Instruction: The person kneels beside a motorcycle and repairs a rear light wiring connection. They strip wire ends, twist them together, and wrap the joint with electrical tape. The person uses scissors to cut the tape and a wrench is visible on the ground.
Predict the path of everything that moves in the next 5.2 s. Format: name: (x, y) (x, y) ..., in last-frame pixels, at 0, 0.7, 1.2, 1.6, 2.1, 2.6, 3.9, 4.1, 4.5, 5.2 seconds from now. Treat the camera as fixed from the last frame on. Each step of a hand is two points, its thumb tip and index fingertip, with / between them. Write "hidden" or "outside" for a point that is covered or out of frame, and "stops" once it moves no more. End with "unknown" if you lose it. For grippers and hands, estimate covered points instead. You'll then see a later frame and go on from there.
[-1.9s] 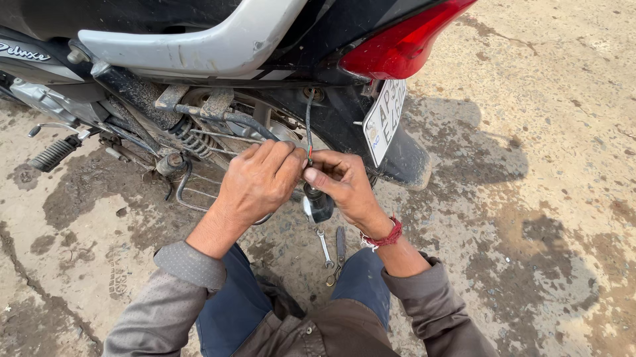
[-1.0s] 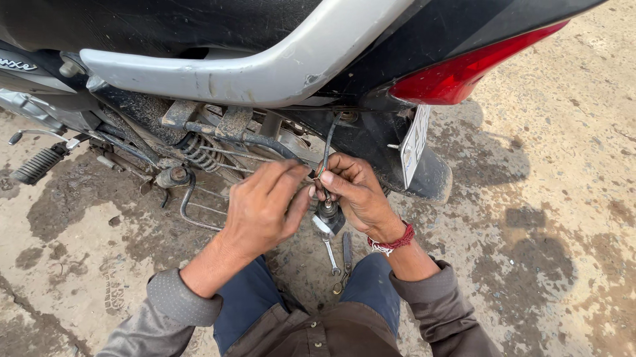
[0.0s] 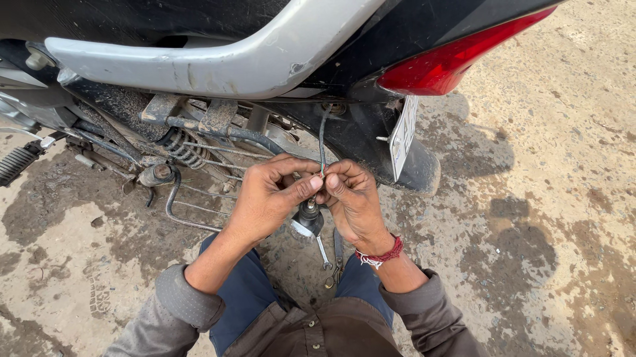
black turn signal lamp with clear lens: (307, 220) (305, 229) (319, 224) (324, 231) (308, 217) stops
roll of black electrical tape: hidden hidden hidden hidden (362, 296) (345, 293) (314, 274) (307, 272) (306, 268) (320, 257)
left hand: (318, 183)/(319, 169) (317, 187)/(318, 175) (315, 184)/(311, 176) (317, 176)/(315, 188) (303, 214)/(307, 217) (338, 274)/(337, 273) (321, 293)/(310, 256) (315, 295)/(303, 252) (312, 288)/(303, 250) (302, 264)/(305, 243)
right hand: (333, 176)/(327, 173) (330, 185)/(327, 175) (330, 185)/(324, 174) (326, 184)/(321, 173) (380, 260)/(381, 256) (345, 302)/(350, 293) (332, 298)/(322, 280) (321, 289)/(314, 280) (325, 288)/(312, 272) (309, 275)/(319, 265)

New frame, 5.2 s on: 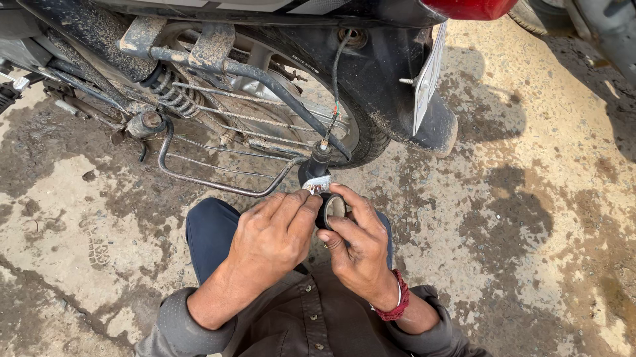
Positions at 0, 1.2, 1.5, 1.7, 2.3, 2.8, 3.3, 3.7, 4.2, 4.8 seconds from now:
left hand: (309, 218)/(314, 195) (304, 225)/(321, 190) (292, 216)/(317, 187) (290, 224)/(311, 186) (307, 214)/(316, 186) (300, 215)/(318, 180) (295, 214)/(319, 182) (297, 218)/(315, 187) (295, 219)/(314, 184) (297, 219)/(302, 203)
right hand: (315, 231)/(326, 221) (316, 220)/(329, 212) (312, 226)/(324, 215) (315, 222)/(325, 216) (313, 220)/(322, 213) (318, 219)/(326, 210) (315, 218)/(326, 208) (314, 217)/(321, 206) (314, 217)/(321, 205) (311, 222)/(319, 208)

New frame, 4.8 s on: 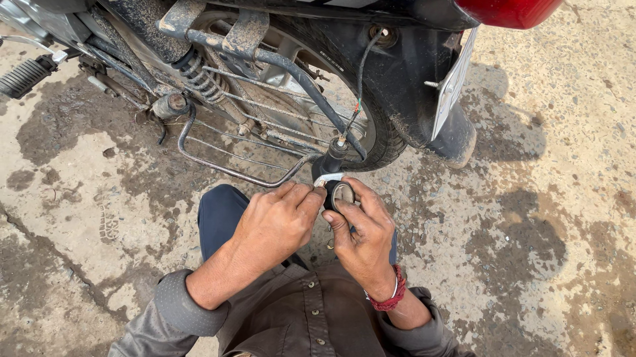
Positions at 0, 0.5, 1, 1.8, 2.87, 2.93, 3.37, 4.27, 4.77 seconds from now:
roll of black electrical tape: (339, 195) (330, 213) (333, 216) (343, 240) (350, 191) (351, 193) (353, 200) hidden hidden
strip of black tape: hidden hidden hidden (316, 219) hidden hidden hidden (312, 188) (308, 182)
left hand: (311, 208)/(318, 193) (310, 216)/(310, 202) (308, 227)/(313, 212) (300, 211)/(299, 203) (346, 226)/(333, 178) (350, 217)/(342, 178) (341, 221)/(338, 217) (267, 201)/(312, 183) (265, 196)/(298, 182)
right hand: (324, 212)/(334, 199) (322, 233)/(334, 220) (321, 236)/(334, 225) (347, 244)/(345, 234) (366, 217)/(363, 209) (365, 218)/(363, 211) (347, 234)/(369, 208) (315, 232)/(319, 233) (316, 241)/(315, 239)

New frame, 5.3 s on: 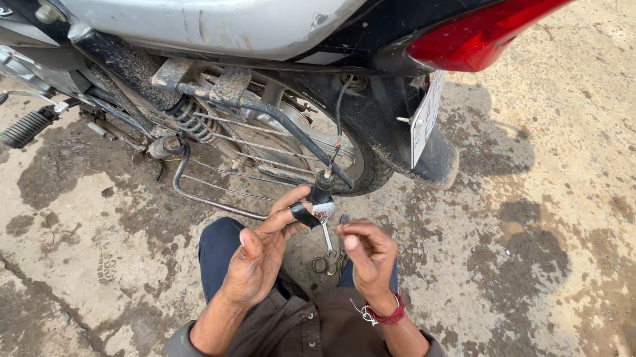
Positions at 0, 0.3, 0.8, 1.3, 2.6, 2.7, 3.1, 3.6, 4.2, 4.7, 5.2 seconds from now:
black turn signal lamp with clear lens: (321, 198) (321, 198) (319, 198) (317, 197) (313, 195) (313, 196) (313, 205) (312, 196) (309, 199) (303, 197) (299, 212)
grey cable with green and orange wires: (339, 133) (339, 133) (334, 123) (319, 127) (326, 136) (326, 137) (321, 136) (315, 129) (316, 135) stops
strip of black tape: (304, 215) (336, 223) (391, 218) (369, 167) (385, 126) (383, 127) (376, 134) (385, 132) (376, 109) (372, 130) (373, 134)
left hand: (246, 237)/(301, 216) (319, 251)/(330, 205) (345, 146)/(329, 142) (314, 144)/(312, 141) (325, 164)/(325, 156) (325, 163)/(325, 156) (323, 160)/(323, 157) (315, 151)/(315, 149) (312, 157)/(314, 151) (307, 148)/(308, 147) (301, 158)/(306, 144)
right hand: (338, 242)/(335, 234) (338, 229)/(336, 232) (391, 229)/(385, 224) (349, 189)/(360, 166) (334, 153)/(385, 120) (334, 154)/(384, 120) (339, 165)/(376, 124) (339, 164)/(384, 123) (322, 148)/(376, 104) (319, 149)/(368, 124) (320, 150)/(371, 127)

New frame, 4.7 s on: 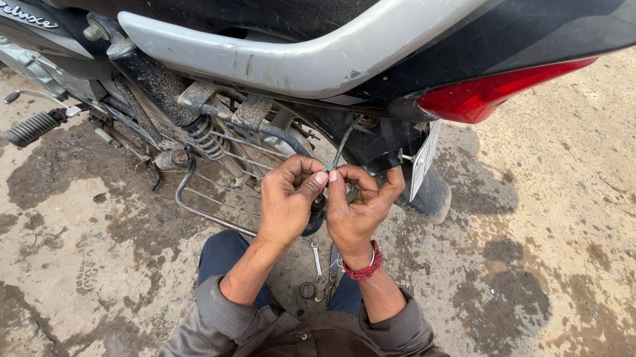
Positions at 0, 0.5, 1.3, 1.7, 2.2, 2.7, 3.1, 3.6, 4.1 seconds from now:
black turn signal lamp with clear lens: (315, 218) (311, 232) (311, 231) (316, 227) (327, 195) (322, 220) (325, 223) (330, 226) hidden
strip of black tape: (386, 162) (386, 165) (352, 187) (332, 198) (356, 232) (356, 198) (355, 183) (357, 188) (350, 194)
left hand: (323, 172)/(324, 172) (319, 182)/(323, 169) (325, 188)/(317, 168) (324, 200)/(328, 202) (338, 228)/(335, 232) (332, 196)/(329, 179) (339, 176)/(337, 166) (336, 180)/(326, 156) (332, 183)/(317, 167)
right hand: (335, 174)/(382, 156) (336, 175)/(385, 158) (335, 208)/(355, 188) (341, 209)/(339, 193) (381, 249)/(393, 189) (352, 212)/(356, 193) (349, 183)/(357, 168) (346, 175)/(368, 154) (333, 180)/(373, 137)

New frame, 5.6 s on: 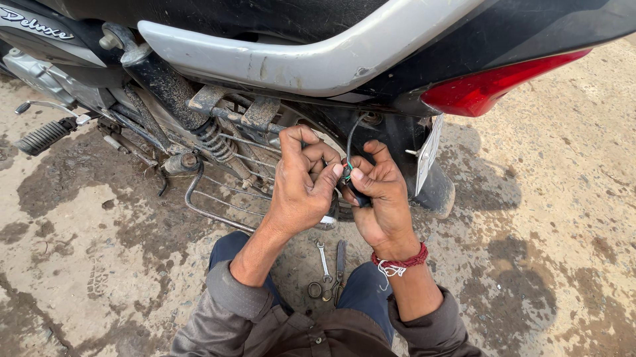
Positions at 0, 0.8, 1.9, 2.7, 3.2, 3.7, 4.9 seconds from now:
black turn signal lamp with clear lens: (329, 211) (325, 215) (329, 215) (329, 204) (327, 205) (330, 214) (329, 225)
strip of black tape: (361, 196) (355, 194) (357, 190) (355, 192) (355, 195) (352, 197) (350, 183)
left hand: (335, 164)/(312, 142) (330, 162)/(311, 148) (337, 166)/(340, 171) (334, 161)/(332, 163) (329, 163)/(329, 162) (341, 177)/(335, 159) (346, 187)/(345, 173)
right hand: (354, 171)/(365, 146) (349, 169)/(357, 148) (355, 170)/(367, 152) (354, 170)/(367, 163) (352, 173)/(366, 157) (347, 178)/(359, 158) (356, 184)/(367, 164)

